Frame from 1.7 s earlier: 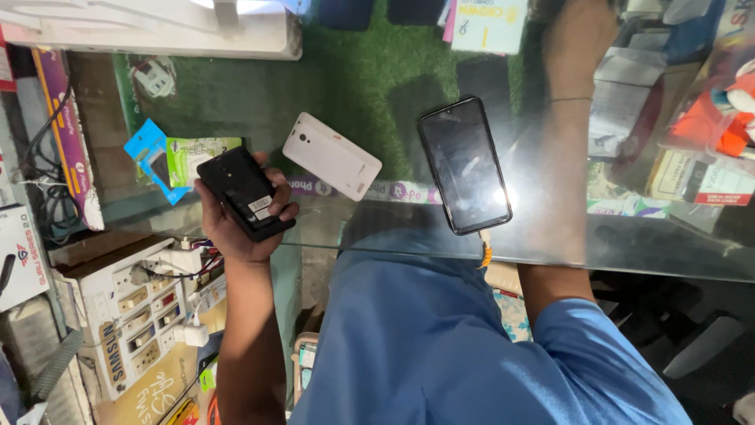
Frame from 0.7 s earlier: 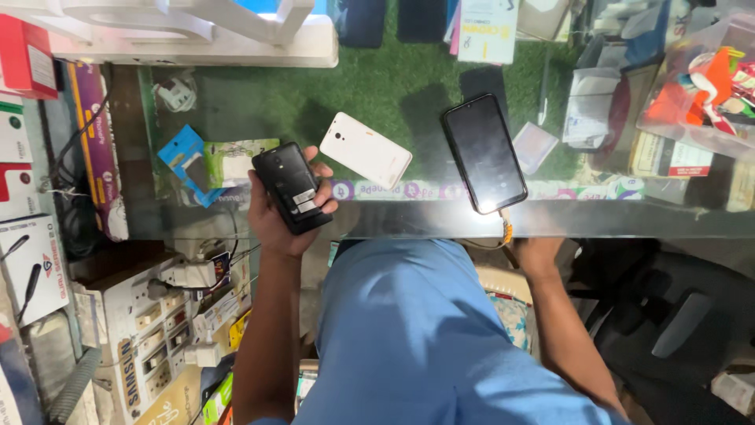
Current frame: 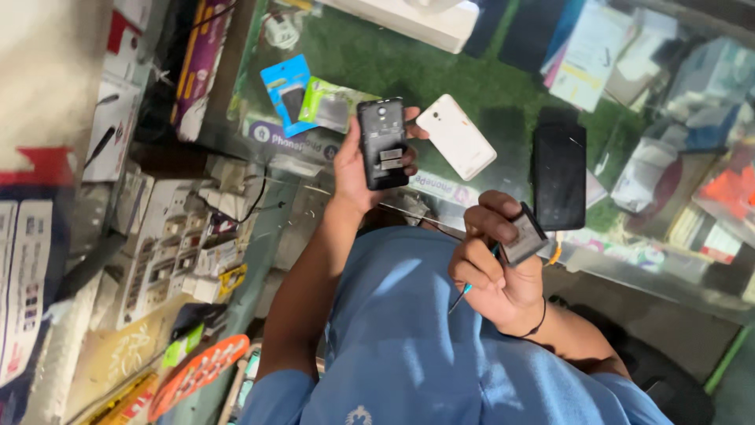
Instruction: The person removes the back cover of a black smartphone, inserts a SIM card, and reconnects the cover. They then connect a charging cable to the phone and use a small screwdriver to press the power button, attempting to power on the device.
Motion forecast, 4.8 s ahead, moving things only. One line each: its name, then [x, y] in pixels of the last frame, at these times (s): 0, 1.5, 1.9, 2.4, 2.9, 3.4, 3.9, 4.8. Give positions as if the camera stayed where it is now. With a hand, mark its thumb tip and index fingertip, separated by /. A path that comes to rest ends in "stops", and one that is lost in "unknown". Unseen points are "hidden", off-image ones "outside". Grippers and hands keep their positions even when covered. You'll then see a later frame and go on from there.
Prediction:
black smartphone with open back: [383, 143] [376, 143] [376, 144] [377, 145] [378, 144] [377, 146] [392, 169] [418, 208]
small phone battery with white label: [523, 234] [545, 389] [537, 391] [480, 304] [434, 232] [396, 173] [402, 193] [428, 234]
small blue screwdriver: [462, 293] [536, 301] [530, 304] [457, 345] [358, 403] [434, 169] [422, 225] [443, 275]
left hand: [348, 114]/[412, 110] [340, 117]/[404, 107] [341, 117]/[404, 109] [341, 117]/[404, 108] [343, 117]/[407, 109] [339, 119]/[402, 111] [344, 147]/[421, 133] [350, 214]/[460, 173]
right hand: [520, 234]/[519, 220] [545, 405]/[563, 376] [531, 409]/[549, 376] [436, 381]/[389, 356] [356, 412]/[346, 393] [392, 192]/[397, 179] [399, 241]/[400, 195] [434, 265]/[423, 240]

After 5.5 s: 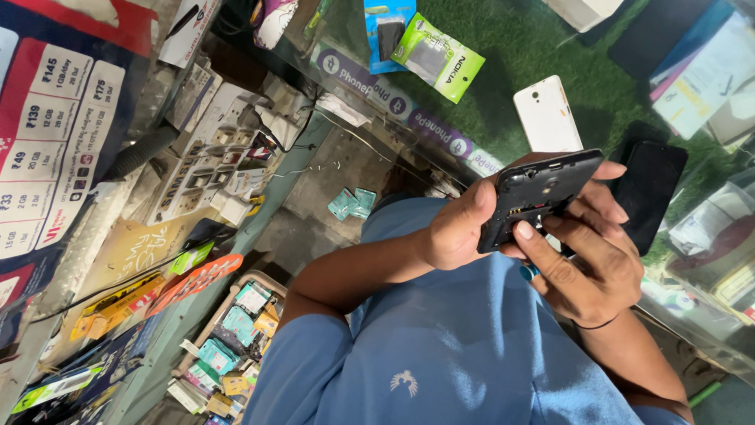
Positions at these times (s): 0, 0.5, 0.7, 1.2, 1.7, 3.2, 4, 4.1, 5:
black smartphone with open back: [537, 197] [539, 197] [540, 195] [537, 183] [528, 169] [534, 153] [499, 158] [497, 157] [502, 162]
small phone battery with white label: [528, 224] [530, 224] [532, 223] [528, 212] [520, 194] hidden hidden hidden hidden
small blue screwdriver: [531, 270] [531, 272] [531, 270] [535, 256] [539, 244] [572, 233] [617, 216] [605, 204] [615, 205]
left hand: [480, 187]/[596, 170] [483, 186]/[593, 182] [481, 187]/[592, 176] [489, 164]/[579, 174] [487, 151]/[572, 148] [533, 174]/[534, 144] [495, 177]/[506, 158] [493, 176]/[505, 156] [497, 182]/[508, 161]
right hand: [523, 250]/[525, 226] [504, 243]/[520, 223] [512, 229]/[520, 215] [519, 212]/[526, 210] [518, 209]/[523, 194] [530, 192]/[548, 178] [645, 195]/[586, 187] [670, 193]/[596, 188] [590, 194]/[600, 185]

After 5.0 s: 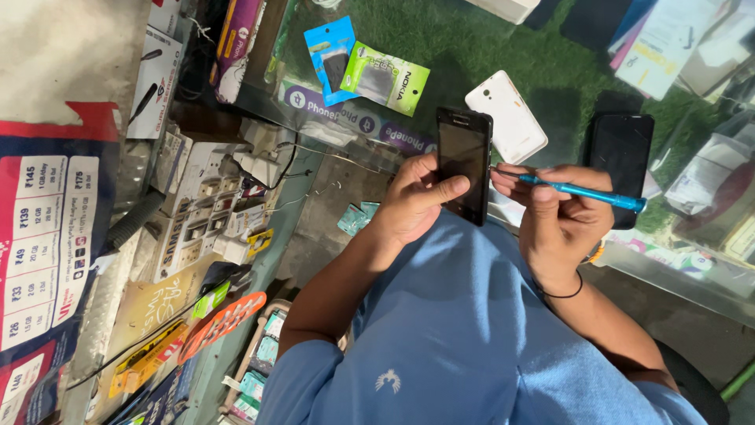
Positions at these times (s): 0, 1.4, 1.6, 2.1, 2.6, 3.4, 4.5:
black smartphone with open back: [464, 164] [453, 120] stops
small blue screwdriver: [569, 189] [531, 127] [529, 125] stops
left hand: [462, 184]/[470, 162] [455, 137]/[456, 122] [456, 135]/[456, 119] stops
right hand: [543, 183]/[552, 172] [514, 125]/[514, 116] [513, 123]/[514, 113] stops

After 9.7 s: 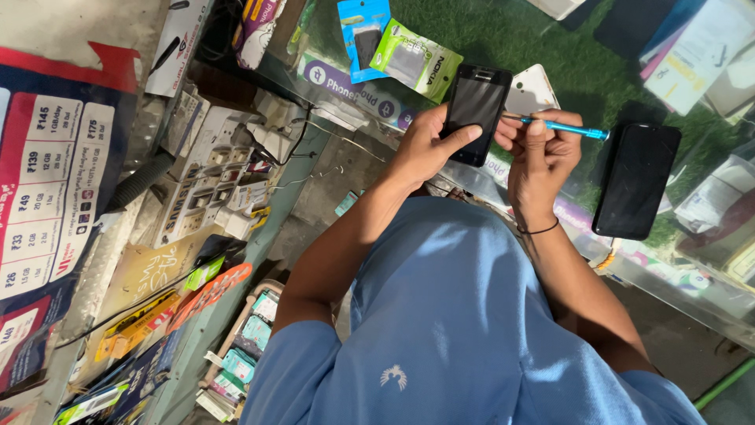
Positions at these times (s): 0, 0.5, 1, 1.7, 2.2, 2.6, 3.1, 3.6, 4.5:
black smartphone with open back: [476, 112] [476, 110] [461, 120] [431, 185] [428, 198] [446, 189] [440, 198] [438, 210] [462, 168]
small blue screwdriver: [558, 126] [571, 129] [569, 134] [545, 235] [507, 258] [532, 232] [479, 183] [484, 199] [494, 171]
right hand: [540, 122]/[540, 116] [556, 124]/[554, 116] [553, 129]/[553, 124] [509, 227]/[517, 213] [452, 266]/[466, 251] [467, 246]/[490, 218] [448, 261]/[462, 191] [443, 258]/[464, 208] [450, 211]/[482, 171]

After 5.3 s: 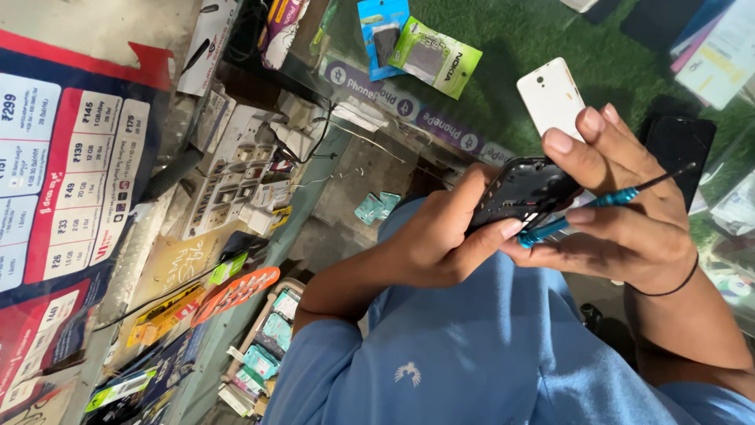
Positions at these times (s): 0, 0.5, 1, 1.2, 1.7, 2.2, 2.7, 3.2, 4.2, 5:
black smartphone with open back: [526, 196] [527, 201] [527, 202] [529, 202] [535, 186] [538, 191] [539, 191] [540, 196] [542, 192] [516, 165]
small phone battery with white label: [519, 220] [519, 226] [519, 227] [520, 227] [518, 219] [518, 223] [518, 223] [519, 226] [518, 221] [501, 188]
small blue screwdriver: [604, 202] [607, 213] [605, 217] [607, 217] [577, 249] [583, 252] [584, 253] [584, 255] [576, 255] [642, 179]
left hand: [511, 228]/[511, 183] [509, 236]/[518, 185] [512, 235]/[520, 189] [513, 234]/[519, 193] [514, 225]/[515, 185] [518, 237]/[518, 193] [519, 238]/[519, 193] [520, 241]/[519, 196] [517, 228]/[517, 186] [503, 181]/[520, 149]
right hand: [509, 241]/[593, 210] [506, 242]/[593, 219] [509, 242]/[595, 225] [510, 239]/[598, 226] [521, 242]/[577, 259] [541, 256]/[572, 259] [548, 257]/[575, 259] [538, 257]/[576, 266] [528, 243]/[572, 261] [622, 187]/[628, 177]

